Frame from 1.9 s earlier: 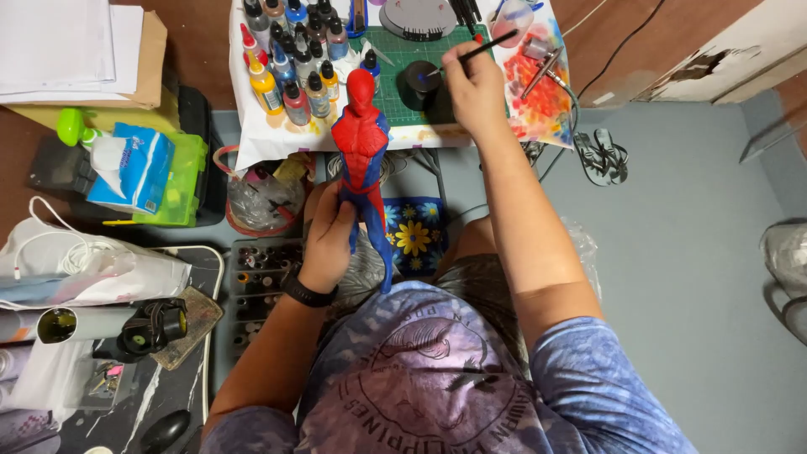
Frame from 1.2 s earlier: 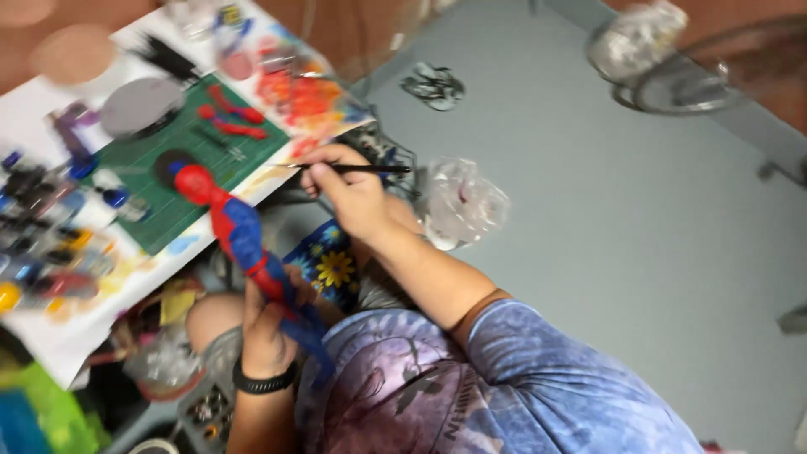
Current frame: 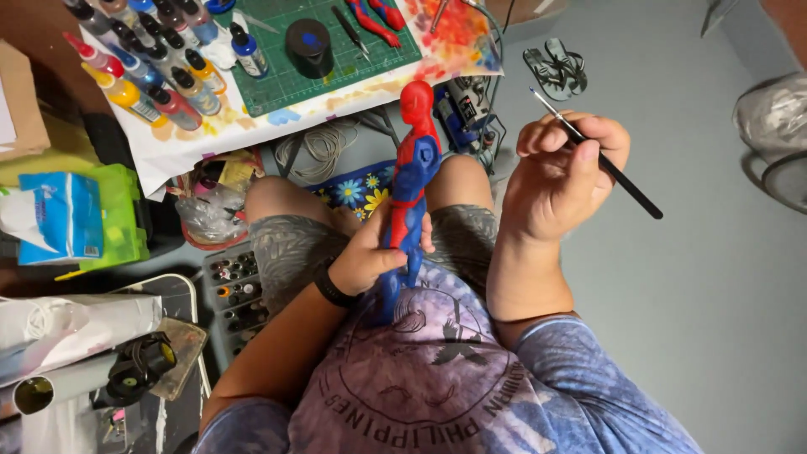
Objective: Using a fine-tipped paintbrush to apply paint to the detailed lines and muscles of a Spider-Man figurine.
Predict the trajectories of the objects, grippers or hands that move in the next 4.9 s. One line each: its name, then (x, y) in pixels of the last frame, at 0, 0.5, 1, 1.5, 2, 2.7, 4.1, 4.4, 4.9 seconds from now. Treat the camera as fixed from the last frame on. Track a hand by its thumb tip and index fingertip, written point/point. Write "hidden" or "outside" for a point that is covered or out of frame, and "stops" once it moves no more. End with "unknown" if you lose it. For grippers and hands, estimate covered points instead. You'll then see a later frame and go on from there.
red and blue Spider-Man figurine: (409, 193) (396, 187) (395, 200) (393, 201) (395, 196) (398, 195) (334, 207) (342, 206) (356, 195)
black fine-tipped paintbrush: (596, 154) (601, 164) (597, 174) (591, 178) (557, 190) (458, 260) (381, 46) (370, 45) (450, 194)
left hand: (410, 258)/(417, 200) (405, 242)/(418, 203) (422, 257)/(419, 219) (422, 255)/(417, 224) (424, 247)/(413, 219) (421, 242)/(410, 217) (371, 247)/(369, 226) (375, 247)/(366, 222) (387, 237)/(372, 222)
right hand: (592, 145)/(588, 127) (599, 155)/(595, 135) (596, 168)/(589, 149) (587, 171)/(582, 151) (533, 173)/(540, 165) (421, 234)/(427, 226) (350, 43)/(344, 36) (343, 46)/(337, 41) (397, 175)/(414, 167)

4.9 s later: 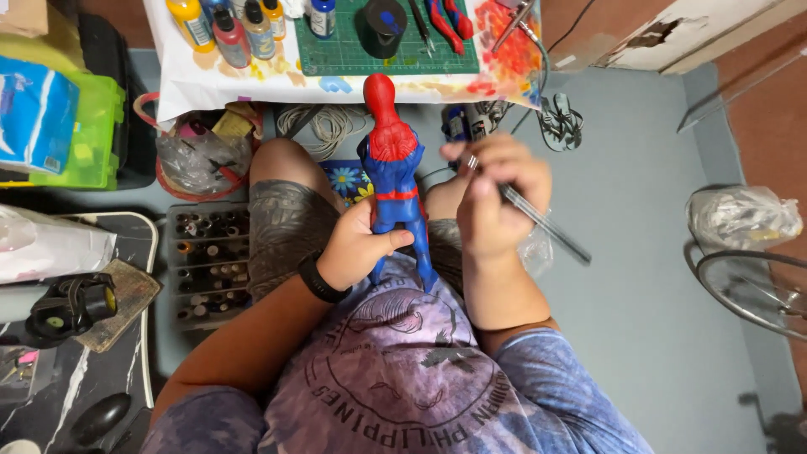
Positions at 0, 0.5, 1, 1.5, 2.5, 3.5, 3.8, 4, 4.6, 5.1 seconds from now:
red and blue Spider-Man figurine: (395, 184) (409, 186) stops
black fine-tipped paintbrush: (526, 208) (503, 252) (494, 252) stops
left hand: (415, 233)/(403, 215) (426, 233)/(416, 218) (430, 235)/(420, 219) (432, 235)/(421, 218) (435, 234)/(423, 220) (433, 235)/(420, 221) (433, 235)/(422, 221) (432, 235)/(420, 221) (431, 234)/(420, 219) (424, 236)/(415, 223)
right hand: (481, 176)/(492, 173) (461, 212)/(466, 210) (458, 206)/(463, 207) (456, 208)/(461, 206) (451, 208)/(455, 204) (452, 209)/(456, 205) (453, 209)/(457, 205) stops

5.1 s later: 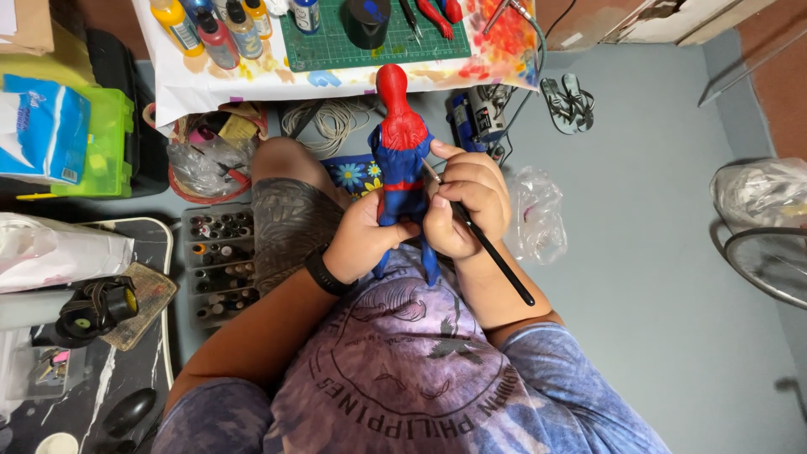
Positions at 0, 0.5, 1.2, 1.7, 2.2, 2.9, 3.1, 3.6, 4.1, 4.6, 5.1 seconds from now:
red and blue Spider-Man figurine: (402, 177) (400, 176) (400, 176) (400, 171) (394, 159) (377, 144) (374, 141) (375, 140) (384, 147) (401, 155) (327, 155)
black fine-tipped paintbrush: (475, 230) (468, 228) (464, 229) (500, 209) (518, 206) (517, 201) (514, 201) (512, 197) (516, 198) (521, 215) (477, 42)
left hand: (419, 225)/(409, 212) (422, 225)/(409, 213) (421, 223)/(410, 211) (414, 221)/(406, 201) (395, 199)/(400, 179) (383, 183)/(387, 175) (380, 182)/(381, 181) (377, 182)/(384, 177) (383, 185)/(386, 179) (399, 203)/(395, 197) (354, 197)/(352, 181)
right hand: (438, 195)/(444, 192) (432, 192)/(437, 189) (427, 193)/(430, 191) (456, 182)/(458, 185) (476, 181)/(482, 185) (476, 173)/(484, 174) (475, 171)/(484, 171) (480, 170)/(486, 168) (482, 172)/(489, 169) (477, 199)/(483, 190) (441, 38)/(438, 30)

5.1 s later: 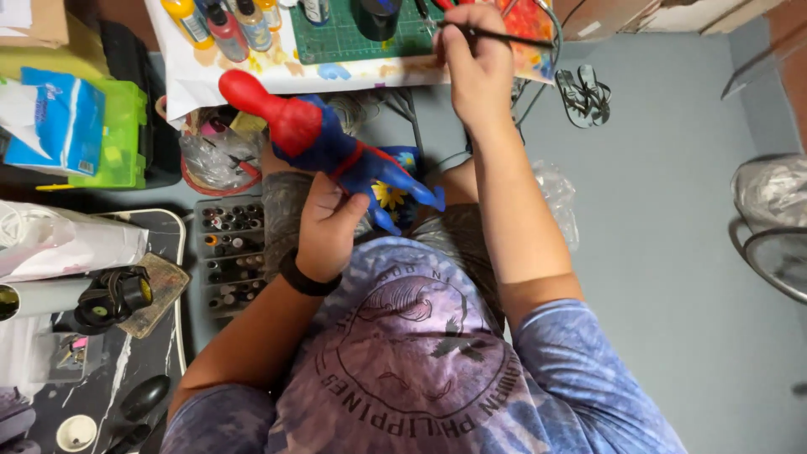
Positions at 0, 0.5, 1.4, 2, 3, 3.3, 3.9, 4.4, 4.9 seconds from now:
red and blue Spider-Man figurine: (335, 150) (313, 147) (433, 94) (451, 123) stops
black fine-tipped paintbrush: (489, 34) (501, 82) (539, 239) (533, 258) (520, 248) (519, 247) (524, 248) (516, 248) (517, 247)
left hand: (362, 192)/(360, 177) (354, 181)/(355, 152) (513, 123)/(507, 126) (486, 161)/(482, 152) (483, 201)/(479, 187) (487, 197)/(481, 186) (491, 198)/(483, 190) (485, 171)/(491, 176) (488, 173)/(486, 178)
right hand: (453, 30)/(450, 21) outside/(419, 9) (485, 212)/(493, 193) (484, 206)/(484, 195) (474, 194)/(473, 183) stops

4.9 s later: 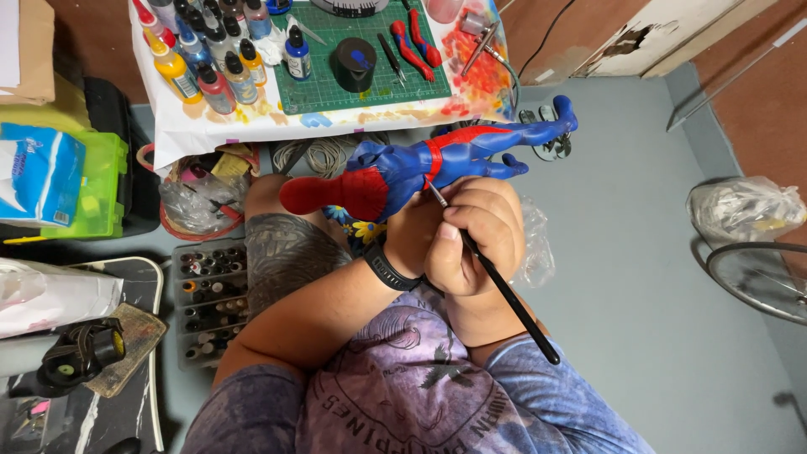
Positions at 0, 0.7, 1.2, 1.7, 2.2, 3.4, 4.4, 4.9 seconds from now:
black fine-tipped paintbrush: (492, 271) (498, 275) (496, 268) (524, 262) (565, 209) (550, 213) stops
left hand: (463, 206)/(462, 211) (471, 223)/(467, 211) (472, 209)/(467, 207) (472, 180)/(470, 189) (467, 205)/(464, 188) (461, 215)/(447, 199) stops
right hand: (448, 228)/(447, 217) (452, 230)/(450, 223) (453, 225)/(452, 217) (476, 229)/(474, 219) (507, 189)/(506, 186) (486, 180)/(482, 183) (489, 181)/(484, 181) (489, 180)/(486, 178)

